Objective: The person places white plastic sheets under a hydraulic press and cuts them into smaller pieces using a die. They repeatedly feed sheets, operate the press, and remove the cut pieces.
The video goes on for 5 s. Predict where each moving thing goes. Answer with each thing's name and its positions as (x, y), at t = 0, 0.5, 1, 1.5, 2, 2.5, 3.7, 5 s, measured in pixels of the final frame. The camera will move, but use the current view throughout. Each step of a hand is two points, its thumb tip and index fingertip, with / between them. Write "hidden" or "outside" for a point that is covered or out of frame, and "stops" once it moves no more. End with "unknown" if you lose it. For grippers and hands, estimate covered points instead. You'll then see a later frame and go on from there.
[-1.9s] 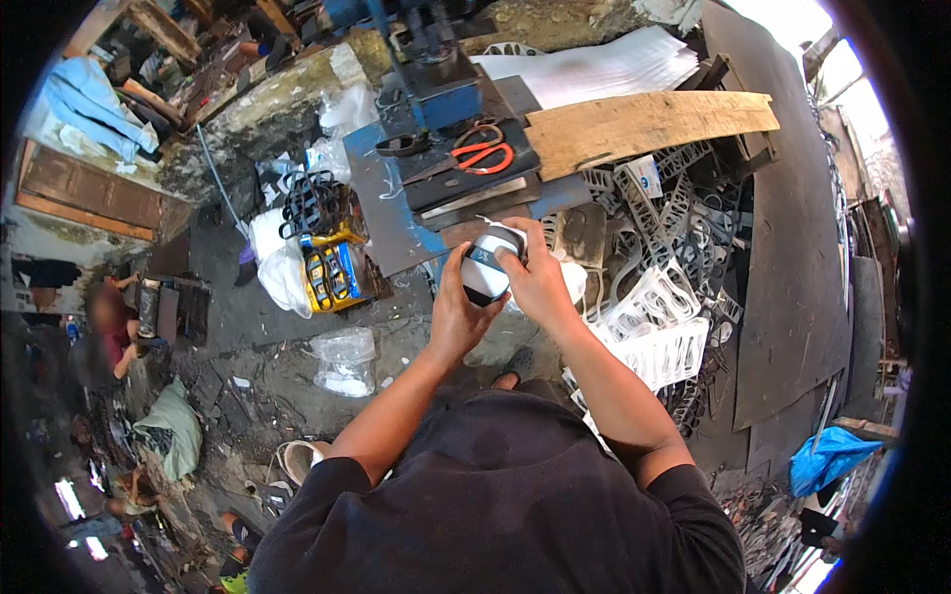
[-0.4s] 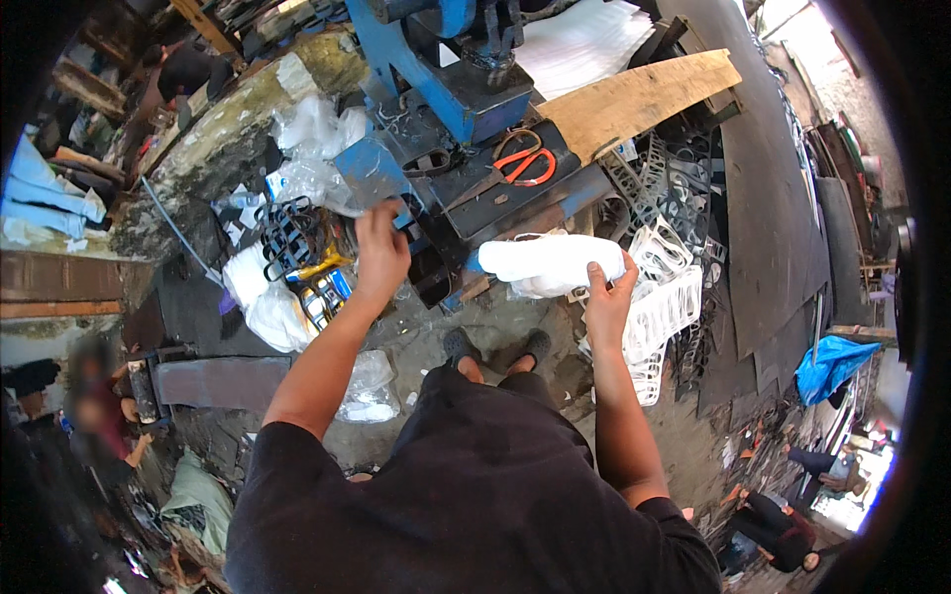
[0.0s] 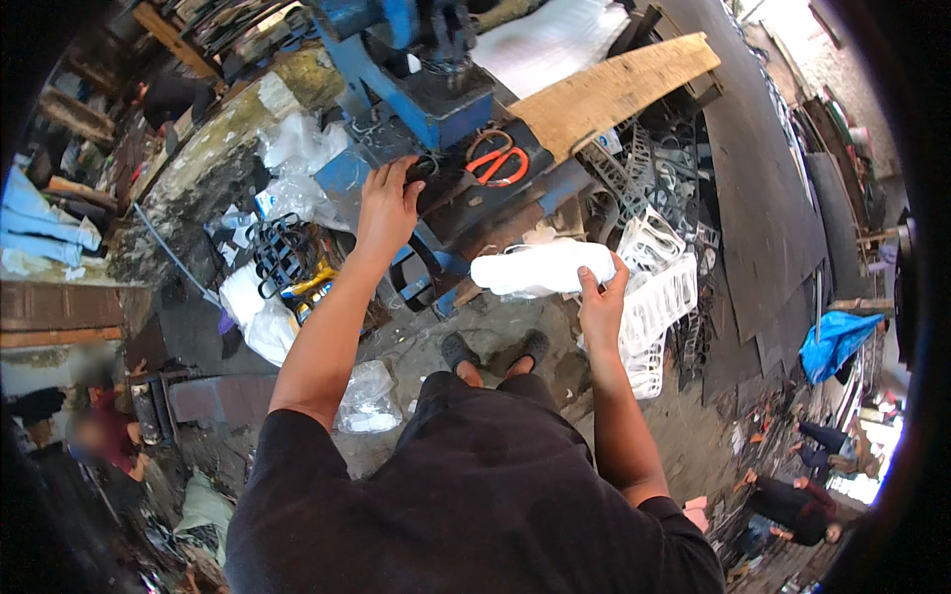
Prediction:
stack of white foam insoles: (542, 269) (596, 282) (564, 237) (568, 252) (568, 252) (566, 245) (567, 247) (544, 252)
plastic bag of white insoles: (547, 264) (547, 264) (547, 264) (542, 267) (538, 279) (541, 273) (541, 273) (525, 284)
left hand: (418, 179)/(410, 155) (527, 278)/(522, 266) (538, 255)/(524, 244) (543, 265)/(540, 266) (528, 267)/(518, 265) (524, 264)/(518, 260) (526, 283)/(514, 273) (526, 302)/(518, 279)
right hand: (586, 268)/(606, 253) (614, 289)/(632, 284) (566, 254)/(579, 250) (552, 269)/(563, 277) (553, 269)/(552, 276) (546, 266)/(565, 278) (544, 273)/(566, 270) (545, 232)/(545, 247)

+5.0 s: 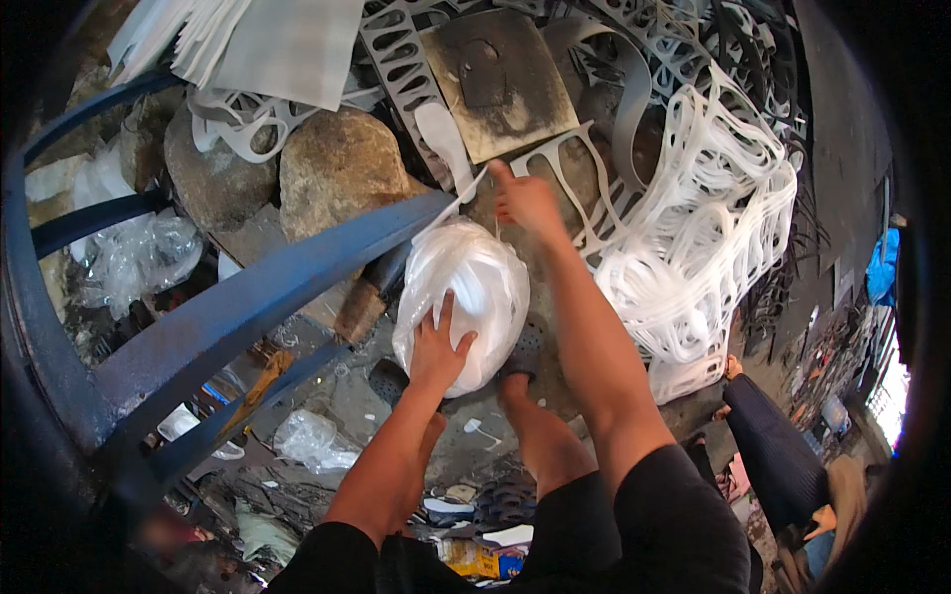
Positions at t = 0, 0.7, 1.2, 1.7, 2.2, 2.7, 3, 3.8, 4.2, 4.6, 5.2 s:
plastic bag of white insoles: (462, 304) (449, 307) (468, 326) (468, 298) (464, 310) (460, 307) (479, 322) (464, 316) (443, 344) (474, 413) (423, 509)
few loose white insoles: (447, 151) (429, 157) (383, 449) (468, 307) hidden hidden hidden hidden hidden hidden hidden
left hand: (473, 335)/(447, 291) (461, 339)/(436, 302) (420, 320)/(405, 300) (405, 320)/(386, 305) (451, 339)/(420, 313) (500, 311)/(495, 273) (463, 335)/(451, 317) (402, 364)/(396, 357) (324, 412)/(304, 392) (300, 501)/(280, 475) (315, 559)/(293, 541)
right hand: (487, 169)/(497, 198) (441, 156)/(455, 132) (526, 223)/(523, 205) (430, 300)/(452, 276) (512, 288)/(532, 273) (524, 304)/(532, 285) (541, 310)/(558, 281) (508, 286)/(519, 248) (595, 347)/(615, 333) (745, 424)/(754, 392) outside/(588, 576)

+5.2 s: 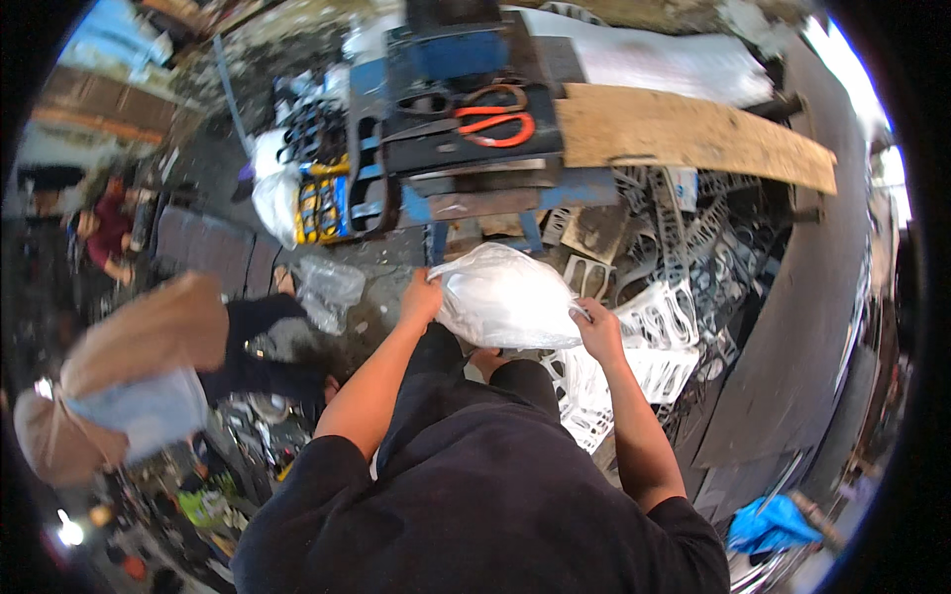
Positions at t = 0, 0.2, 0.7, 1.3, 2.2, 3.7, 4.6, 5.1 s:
plastic bag of white insoles: (505, 298) (483, 298) (347, 280) (239, 140) (270, 143) stops
clear, nearly empty plastic bag: (328, 291) (328, 291) (328, 291) (324, 290) (352, 286) (470, 297) (482, 325) (499, 328)
left hand: (436, 284)/(428, 272) (401, 291)/(397, 286) (326, 254)/(332, 249) (299, 314)/(298, 319) (313, 297)/(312, 290) (398, 318)/(398, 302) (395, 277)/(388, 269) (502, 298)/(498, 278)
right hand: (579, 314)/(584, 301) (563, 299)/(571, 282) (345, 300)/(361, 268) (199, 136)/(202, 125) (350, 263)/(372, 266) (557, 301)/(549, 295) (575, 341)/(567, 330) (551, 333)/(572, 336)

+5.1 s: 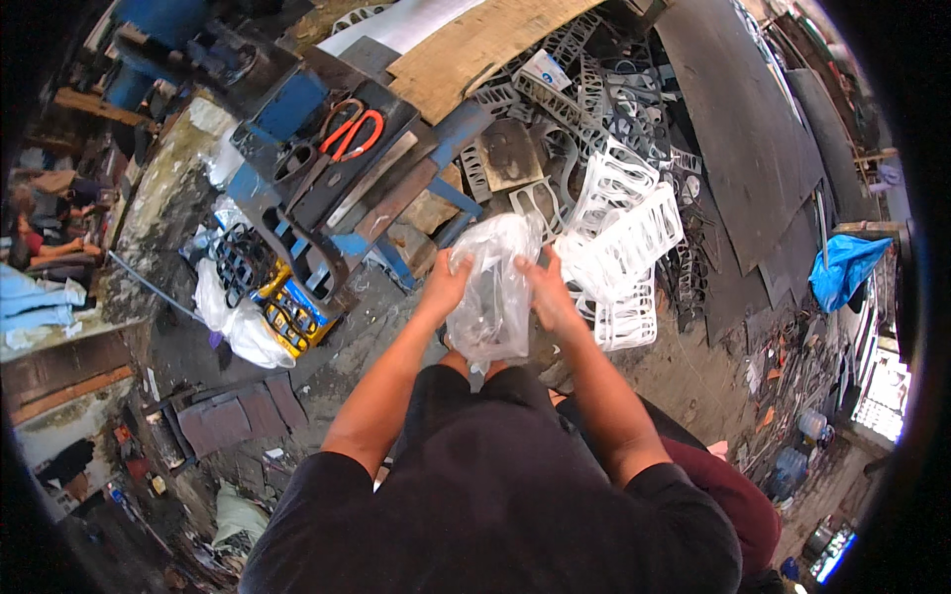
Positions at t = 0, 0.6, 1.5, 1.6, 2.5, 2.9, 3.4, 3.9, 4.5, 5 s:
blue metal sole-shaped cutting die: (300, 249) (300, 249) (295, 240) (302, 253) (297, 330) (299, 329) (293, 325) stops
clear, nearly empty plastic bag: (492, 290) (482, 272) (493, 239) stops
blue metal sole-shaped cutting die: hidden hidden hidden hidden (226, 266) (226, 266) (229, 257) (281, 364) (504, 364) (553, 97)
left hand: (471, 262)/(457, 252) (462, 248)/(436, 231) (340, 261)/(288, 268) (340, 275)/(295, 282) (333, 354)/(329, 357) (364, 378)/(360, 380) (347, 386)/(347, 387) (282, 359)/(296, 354) (515, 324)/(513, 310) (510, 122)/(527, 129)
right hand: (527, 254)/(549, 247) (522, 246)/(525, 236) (426, 264)/(424, 250) (397, 264)/(390, 246) (317, 329)/(302, 313) (317, 330)/(301, 323) (248, 271)/(241, 243) (301, 380)/(307, 354) (552, 320)/(514, 289) (560, 155)/(568, 138)

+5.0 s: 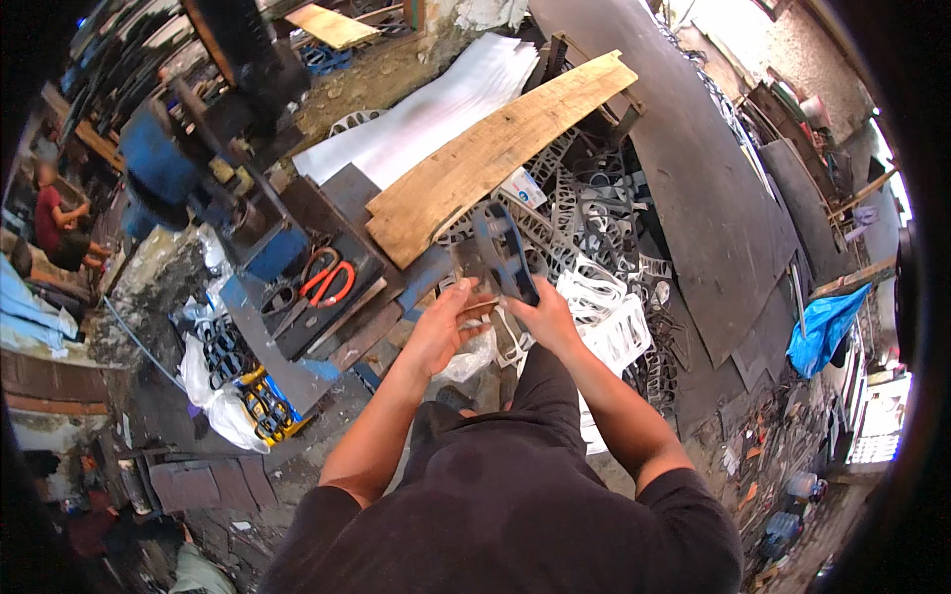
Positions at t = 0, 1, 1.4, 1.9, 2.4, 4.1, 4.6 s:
blue metal sole-shaped cutting die: (505, 252) hidden hidden hidden hidden hidden (457, 143)
long white foam sheets: (416, 107) (416, 107) (431, 112) (434, 107) (432, 102) outside (653, 50)
left hand: (461, 283)/(480, 283) (464, 133)/(458, 141) (465, 145)/(460, 151) (463, 150)/(459, 157) (463, 148)/(461, 154) (490, 25)/(526, 12) (477, 65)/(488, 61)
right hand: (510, 305)/(521, 284) (476, 82)/(480, 86) (475, 88)/(484, 92) (472, 75)/(479, 75) (469, 66)/(472, 66) unknown

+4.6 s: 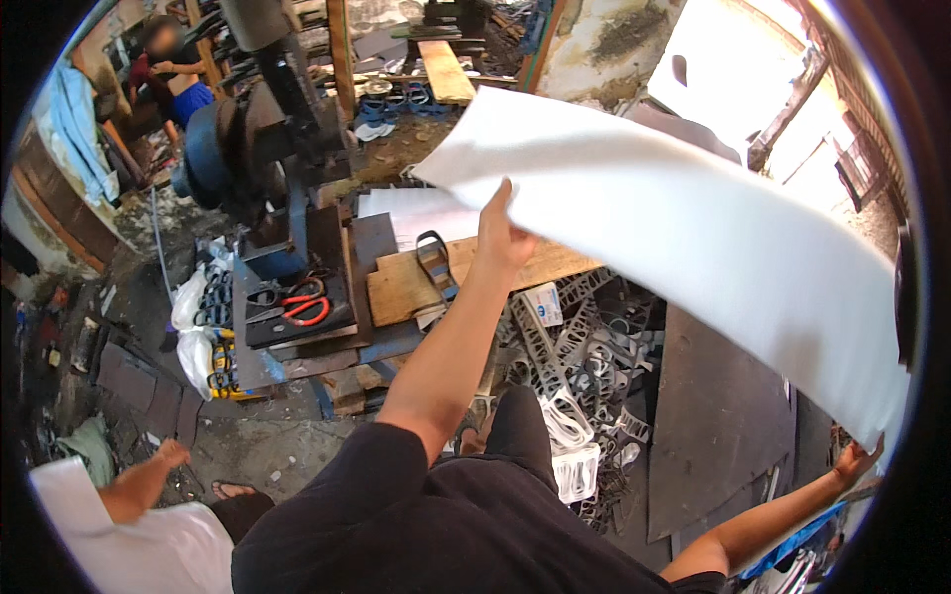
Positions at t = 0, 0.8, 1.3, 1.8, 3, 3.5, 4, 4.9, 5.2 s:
blue metal sole-shaped cutting die: (435, 263) (435, 263) hidden hidden hidden hidden hidden (367, 321) (321, 332)
long white foam sheets: (684, 230) (427, 336) (386, 342) (328, 370) (329, 320) (351, 302) (375, 285) (409, 289) (378, 295)
left hand: (516, 186)/(532, 185) (271, 479)/(271, 475) (226, 428)/(231, 420) (186, 417)/(196, 414) (188, 411)/(201, 408) (190, 400)/(201, 397) (222, 349)/(229, 349) (244, 328)/(240, 333) (254, 327)/(239, 327)

